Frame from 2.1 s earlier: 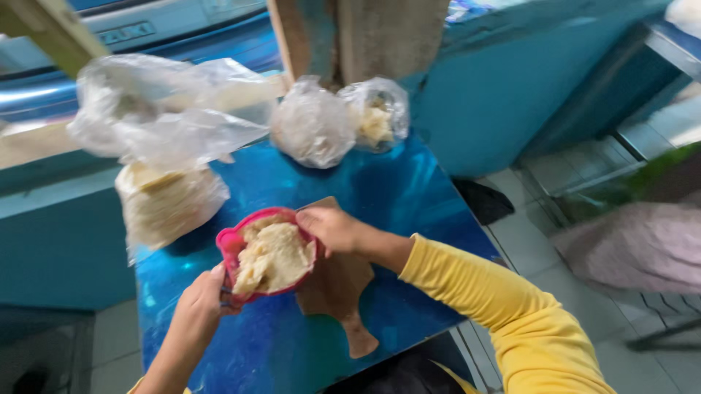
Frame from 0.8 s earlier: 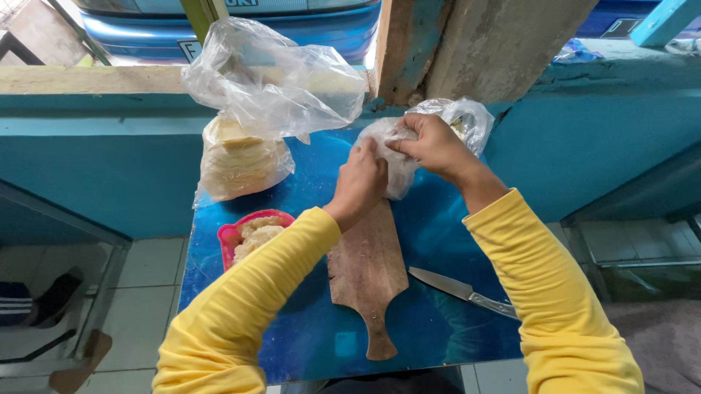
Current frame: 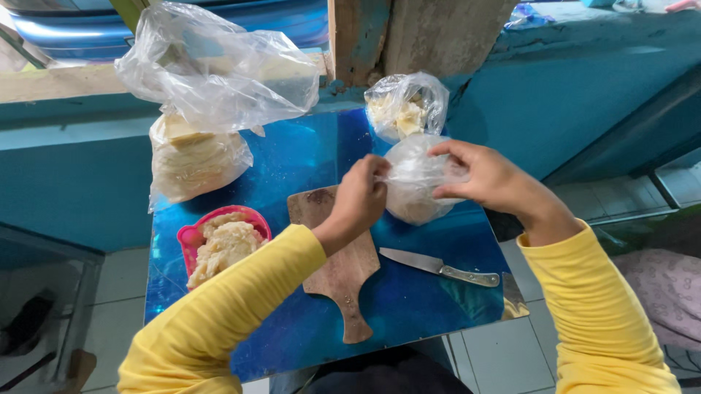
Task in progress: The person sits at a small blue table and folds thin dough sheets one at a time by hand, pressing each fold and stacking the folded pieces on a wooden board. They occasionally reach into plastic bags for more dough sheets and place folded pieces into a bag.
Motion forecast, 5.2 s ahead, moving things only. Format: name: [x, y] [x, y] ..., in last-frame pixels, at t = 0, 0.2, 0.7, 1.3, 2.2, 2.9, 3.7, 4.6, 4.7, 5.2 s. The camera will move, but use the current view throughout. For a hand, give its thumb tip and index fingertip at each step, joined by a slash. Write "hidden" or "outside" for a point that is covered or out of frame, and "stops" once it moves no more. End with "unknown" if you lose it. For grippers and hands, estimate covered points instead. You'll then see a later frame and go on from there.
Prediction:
plastic bag of brown filling: [419, 180] [415, 183] [413, 186] [423, 182] [425, 188] [430, 191] [439, 177] [403, 174] stops
large empty clear plastic bag: [217, 72] [217, 72] [217, 72] [217, 72] [217, 72] [217, 72] [217, 72] [221, 59] [246, 64] [285, 118]
left hand: [378, 182]/[383, 166] [374, 181]/[380, 167] [374, 184]/[377, 162] [416, 178]/[401, 184] [408, 191]/[402, 184] [405, 201]/[408, 178] [394, 193]/[417, 150] [255, 90]/[256, 87] [287, 119]/[285, 109] [301, 190]/[312, 168]
right hand: [438, 196]/[433, 162] [443, 163]/[437, 168] [438, 190]/[454, 162] [413, 207]/[440, 193] [424, 232]/[419, 220] [433, 209]/[440, 195] [438, 212]/[448, 165] [399, 157]/[406, 104] [369, 136]/[373, 89] [261, 96]/[216, 7]

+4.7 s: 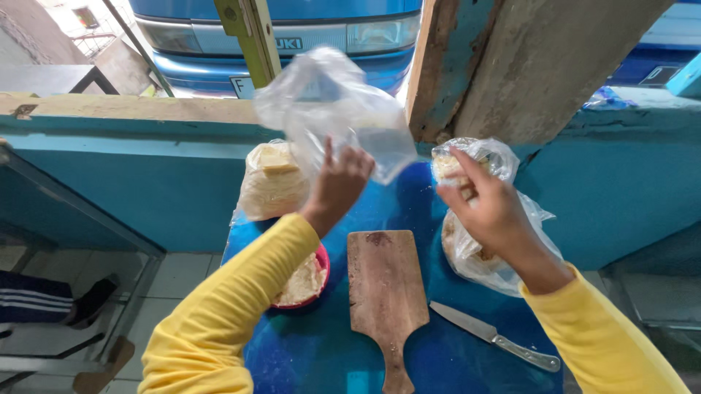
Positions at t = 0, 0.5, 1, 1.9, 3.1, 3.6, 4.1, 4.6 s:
large empty clear plastic bag: [337, 115] [361, 163] [372, 173] [390, 158] [381, 164] stops
kitchen knife: [495, 336] [495, 336] [495, 336] [495, 336] [495, 336] [495, 336] [491, 314] [461, 283]
left hand: [362, 165]/[362, 155] [363, 230]/[376, 211] [360, 222]/[369, 211] [348, 193]/[336, 140] [361, 175]/[360, 166] [348, 303]/[357, 291] outside/[410, 372] [360, 366]/[366, 337]
right hand: [442, 191]/[451, 150] [343, 142]/[324, 70] [350, 142]/[364, 114] [415, 184]/[420, 151] [408, 178]/[384, 175] [494, 308]/[487, 290] [505, 347]/[513, 334] [473, 319]/[486, 302]

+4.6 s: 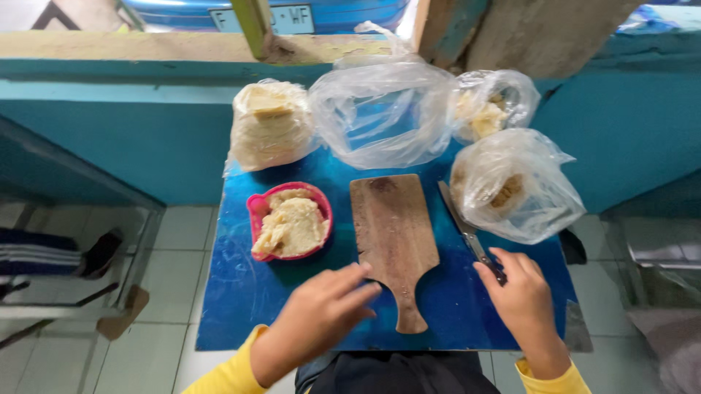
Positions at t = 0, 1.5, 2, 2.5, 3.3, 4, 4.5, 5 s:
wooden cutting board: [394, 235] [405, 229] [410, 246] [397, 266] [407, 260] stops
small stack of dough sheets: [268, 102] [382, 222] [375, 227] [361, 226] [398, 235] stops
left hand: [366, 316]/[373, 289] [370, 211]/[391, 197] [371, 226]/[373, 212] [366, 221]/[352, 192] [389, 237]/[393, 208] [384, 236]/[388, 208] [390, 241]/[387, 207] [391, 241]/[386, 207]
right hand: [478, 268]/[493, 251] [397, 323]/[385, 287] [409, 316]/[400, 285] [399, 210]/[402, 188] [413, 222]/[412, 217] [411, 227]/[411, 220] stops

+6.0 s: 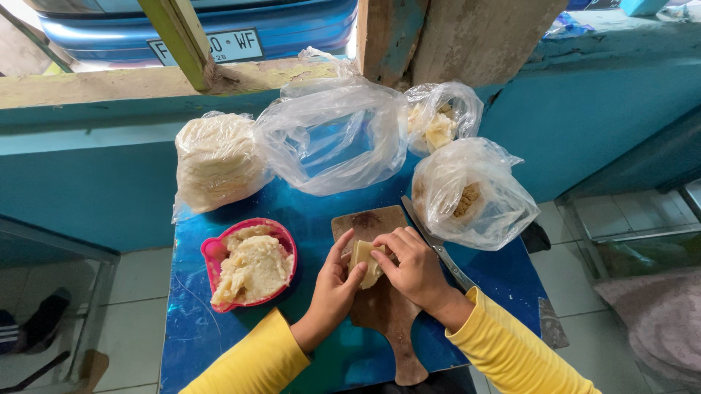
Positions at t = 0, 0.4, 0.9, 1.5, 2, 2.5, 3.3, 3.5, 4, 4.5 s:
small stack of dough sheets: [365, 263] [365, 263] [365, 264] [366, 263] [365, 261] [366, 266] [70, 209] [84, 182] [225, 322] [374, 274]
left hand: [366, 266]/[353, 230] [365, 266]/[352, 230] [366, 266]/[353, 230] [365, 268]/[347, 234] [366, 267]/[348, 231] [367, 271]/[349, 236] [59, 221]/[0, 208] [83, 208]/[27, 187] [206, 331]/[186, 282] [358, 282]/[359, 245]
right hand: [373, 252]/[378, 245] [372, 253]/[377, 249] [373, 254]/[376, 245] [377, 256]/[378, 242] [377, 255]/[376, 238] [374, 255]/[371, 233] [436, 354]/[436, 351] [429, 387]/[429, 386] outside [375, 362]/[375, 325]

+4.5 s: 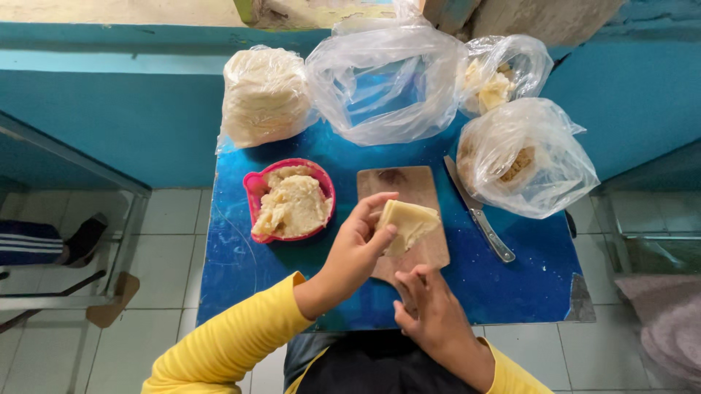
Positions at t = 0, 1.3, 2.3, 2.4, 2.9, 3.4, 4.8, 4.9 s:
small stack of dough sheets: [407, 224] [399, 255] [380, 243] [378, 239] [377, 237] [383, 238] [382, 244] [388, 247]
torn piece of dough sheet: hidden [410, 190] [424, 188] [463, 172] [520, 68] hidden hidden hidden
left hand: [391, 229]/[395, 195] [383, 257]/[398, 225] [373, 229]/[378, 220] [363, 228]/[373, 221] [377, 249]/[375, 246] [378, 251]/[372, 224] [367, 248]/[373, 223] [371, 254]/[380, 235]
right hand: [395, 307]/[399, 274] [426, 184]/[424, 175] [439, 183]/[437, 182] [482, 174]/[478, 160] [530, 74]/[516, 48] [471, 131]/[467, 109] [396, 257]/[390, 243] [401, 250]/[396, 240]

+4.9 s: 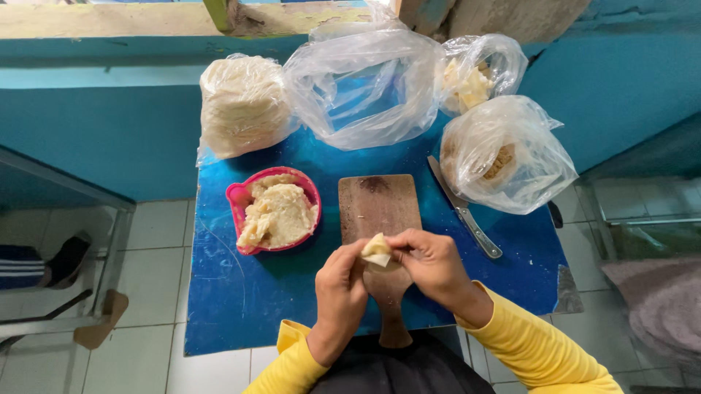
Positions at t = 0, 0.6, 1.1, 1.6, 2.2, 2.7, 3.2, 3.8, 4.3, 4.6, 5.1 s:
small stack of dough sheets: [377, 251] [385, 254] [382, 256] [383, 256] [395, 238] [374, 245] [380, 249] [380, 249] [378, 253] [382, 256] [383, 269]
left hand: [360, 259]/[367, 239] [367, 268]/[373, 247] [365, 284]/[363, 255] [367, 268]/[360, 250] [381, 266]/[372, 250] [359, 260]/[374, 235] [376, 265]/[379, 237] [378, 269]/[374, 235] [386, 281]/[365, 228] [395, 287]/[369, 230] [388, 295]/[375, 238]
right hand: [390, 252]/[384, 243] [399, 249]/[391, 241] [395, 250]/[393, 231] [398, 255]/[399, 234] [403, 251]/[410, 237] [384, 270]/[385, 253] [398, 258]/[397, 256] [395, 271]/[392, 262] [394, 270]/[392, 263] [395, 277]/[394, 267] [402, 273]/[397, 261]

